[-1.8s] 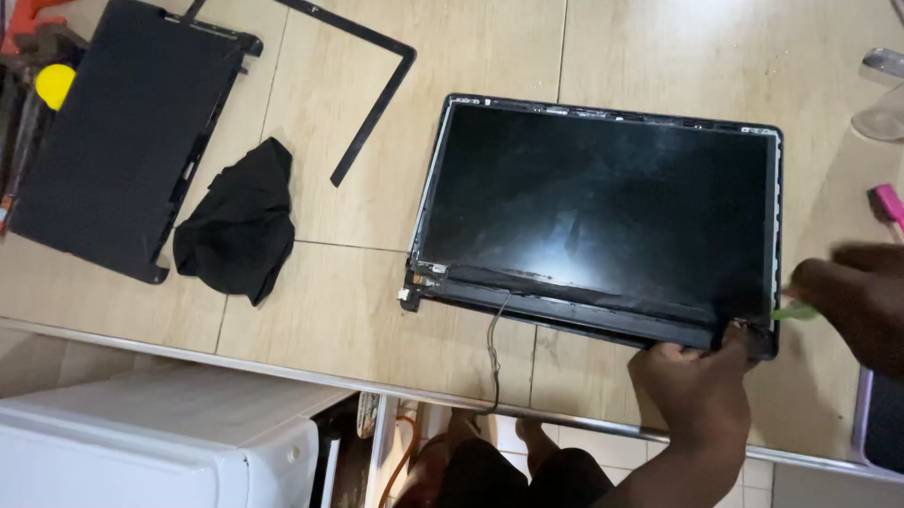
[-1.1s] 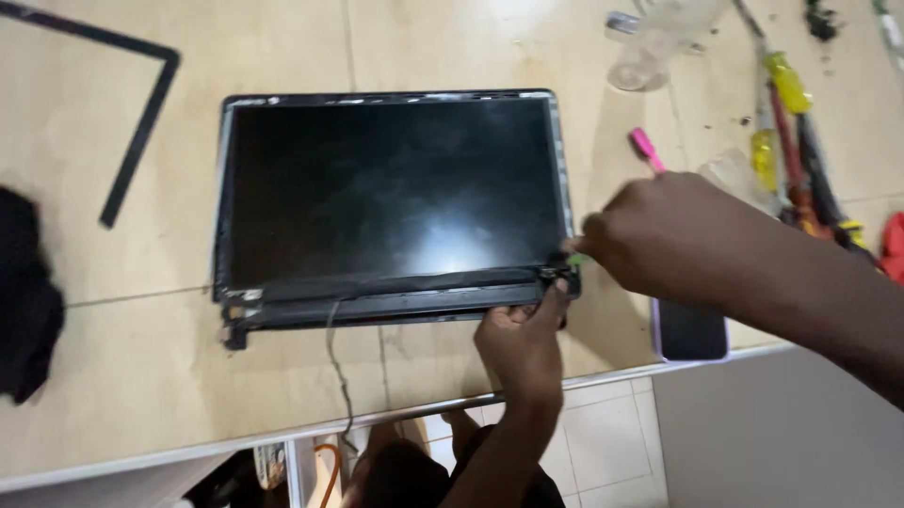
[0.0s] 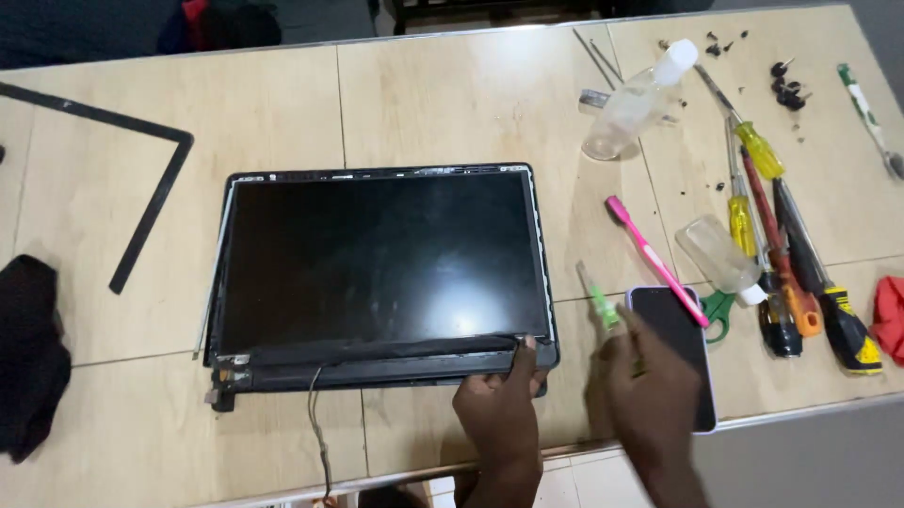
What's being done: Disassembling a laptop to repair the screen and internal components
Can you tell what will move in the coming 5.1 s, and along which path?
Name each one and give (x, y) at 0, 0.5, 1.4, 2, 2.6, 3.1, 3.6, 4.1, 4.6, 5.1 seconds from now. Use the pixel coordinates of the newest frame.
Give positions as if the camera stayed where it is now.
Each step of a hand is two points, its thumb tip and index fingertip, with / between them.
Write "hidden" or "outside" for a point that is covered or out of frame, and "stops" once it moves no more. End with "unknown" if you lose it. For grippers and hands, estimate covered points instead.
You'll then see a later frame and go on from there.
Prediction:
small green screwdriver: (603, 306) (576, 301) stops
laptop screen assembly: (381, 274) (383, 270) (400, 275) (421, 282) (441, 343) (469, 378) (455, 247) (427, 158) (382, 141) (381, 148)
left hand: (530, 338)/(530, 356) (526, 340)/(529, 349) (455, 434)/(448, 391) (134, 296)/(179, 302) (256, 409)/(259, 409) (266, 408)/(280, 397) (179, 249)/(211, 234) (203, 166)/(221, 155) (214, 157)/(224, 168) outside
right hand: (621, 338)/(622, 306) (577, 316)/(608, 281) (520, 347)/(526, 297) (571, 361)/(571, 309) unknown

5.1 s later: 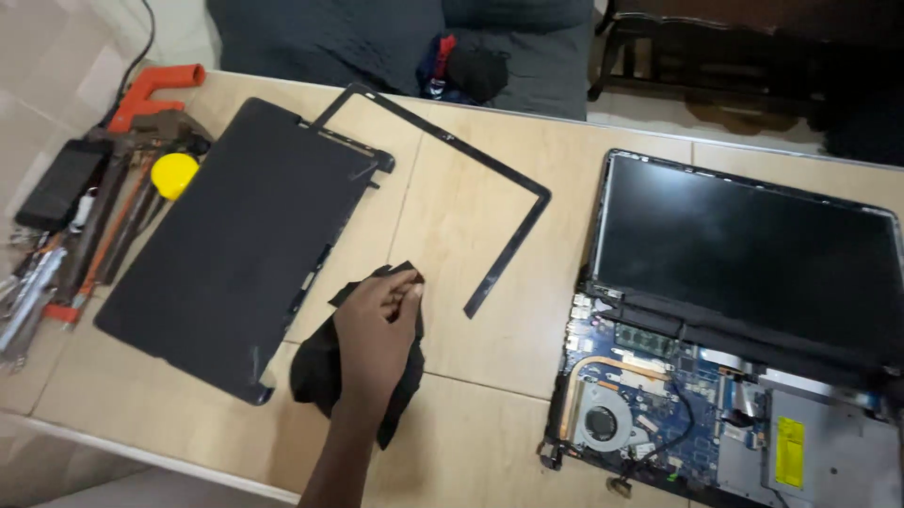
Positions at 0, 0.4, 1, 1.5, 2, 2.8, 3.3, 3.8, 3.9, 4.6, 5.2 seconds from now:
laptop screen assembly: (749, 271) (749, 271) (749, 271) (749, 271) (749, 271) (749, 271) (742, 269) (740, 273) (741, 271) (713, 306) (709, 322)
black screen bezel frame: (449, 137) (442, 139) (609, 135) (815, 114) (862, 153) (751, 194) (742, 193) (740, 196) (740, 194) (717, 215) (717, 230)
left hand: (422, 289)/(422, 272) (490, 280)/(481, 279) (553, 331)/(553, 300) (616, 333)/(640, 295) (665, 275)/(642, 241) (639, 221)/(610, 211) (630, 213)/(605, 200) (608, 219)/(598, 214) (607, 218)/(600, 228) (587, 251)/(580, 263) (578, 277)/(573, 278)

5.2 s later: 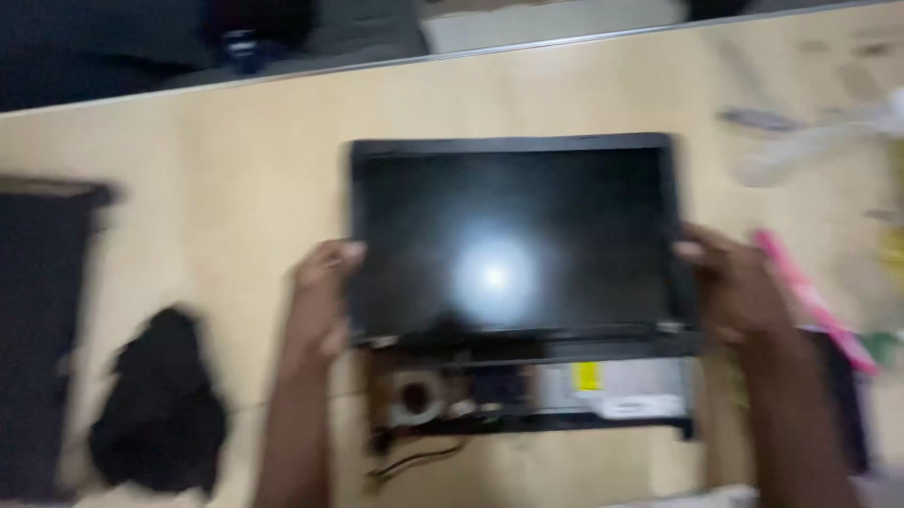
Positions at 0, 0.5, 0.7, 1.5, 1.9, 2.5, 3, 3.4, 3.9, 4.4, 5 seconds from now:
laptop screen assembly: (517, 247) (550, 249) (549, 255) (543, 266) (515, 275) (491, 273) (495, 274) (473, 275) (465, 262) (494, 260) (514, 276)
black screen bezel frame: (511, 144) (545, 139) (540, 152) (538, 163) (577, 167) (501, 169) (546, 167) (531, 172) (533, 162) (535, 150) (456, 174)
left hand: (359, 252)/(357, 254) (367, 249)/(368, 235) (371, 257)/(378, 231) (379, 278)/(373, 242) (381, 275)/(373, 239) (383, 278)/(377, 240) (386, 280)/(378, 239) (377, 281)/(371, 241) (349, 239)/(349, 281) (362, 168)/(366, 178) (394, 172)/(392, 184)
right hand: (694, 274)/(680, 231) (714, 251)/(697, 236) (714, 260)/(700, 229) (701, 241)/(707, 234) (452, 149)/(438, 135) (365, 164)/(370, 160) (361, 180)/(370, 179) (368, 187)/(370, 185) (365, 165)/(378, 180) (383, 161)/(385, 172) (458, 174)/(458, 178)

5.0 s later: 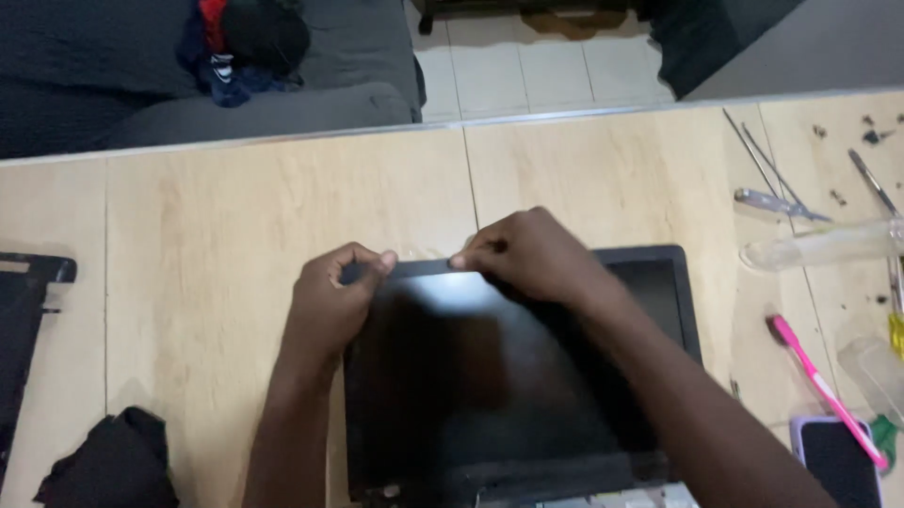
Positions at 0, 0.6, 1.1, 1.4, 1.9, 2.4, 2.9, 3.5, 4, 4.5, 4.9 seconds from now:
laptop screen assembly: (523, 378) (517, 378) (514, 377) (519, 377) (515, 377) (535, 370) (556, 369) (581, 364) (562, 366) (552, 367) (570, 353)
black screen bezel frame: (459, 264) (485, 265) (506, 259) (518, 259) (559, 257) (516, 255) (525, 253) (500, 260) (515, 255) (514, 250) (542, 247)
left hand: (391, 259)/(387, 268) (450, 257)/(456, 260) (489, 254)/(487, 263) (485, 256)/(489, 262) (551, 250)/(540, 258) (640, 257)/(626, 262) (672, 247)/(644, 251) (662, 253)/(649, 254) (660, 262)/(646, 268) (672, 254)/(638, 261) (710, 250)/(676, 260)
right hand: (464, 267)/(461, 268) (497, 262)/(486, 262) (525, 259)/(525, 262) (580, 255)/(577, 254) (634, 262)/(632, 248) (674, 252)/(665, 239) (692, 302)/(675, 287) (719, 324)/(702, 301) (674, 259)/(666, 256) (669, 244)/(661, 244) (708, 247)/(674, 246)

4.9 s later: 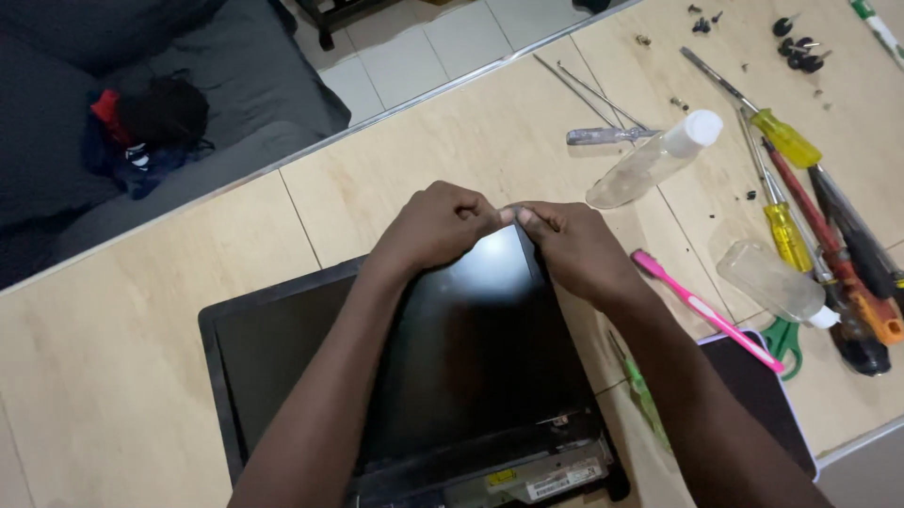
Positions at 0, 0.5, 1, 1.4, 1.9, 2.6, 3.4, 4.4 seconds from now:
laptop screen assembly: (407, 360) (401, 349) (416, 357) (422, 357) (398, 343) (366, 275) (343, 301) (232, 342)
black screen bezel frame: (347, 268) (324, 270) (332, 277) (340, 273) (397, 234) (320, 186) (278, 221) (173, 257)
left hand: (506, 218)/(494, 232) (492, 207)/(491, 212) (541, 233)/(528, 226) (543, 256)/(526, 223) (463, 244)/(376, 180) (191, 376)/(207, 381) (207, 382)/(220, 360) (171, 357)/(178, 399)
right hand: (518, 210)/(497, 216) (532, 264)/(527, 279) (538, 294)/(533, 317) (540, 311)/(521, 305) (552, 334)/(541, 294) (535, 264)/(536, 230) (461, 253)/(475, 237) (209, 294)/(218, 299)

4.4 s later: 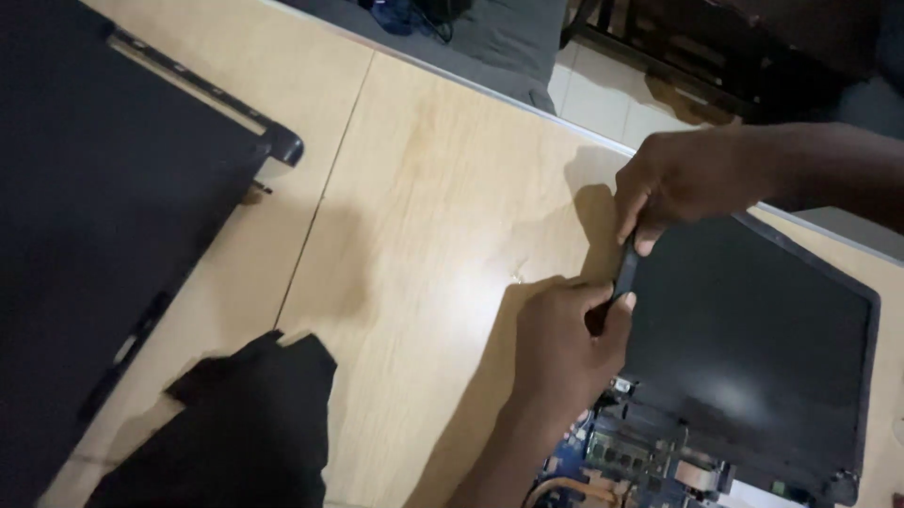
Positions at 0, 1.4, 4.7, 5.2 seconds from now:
laptop screen assembly: (734, 346) (701, 364) (788, 383) (788, 358)
black screen bezel frame: (770, 233) (593, 301) (855, 312) (776, 217)
left hand: (631, 298)/(597, 338) (63, 458)/(71, 448) (659, 332)/(646, 308) (581, 347)/(572, 299)
right hand: (637, 249)/(614, 252) (610, 276)/(590, 255) unknown

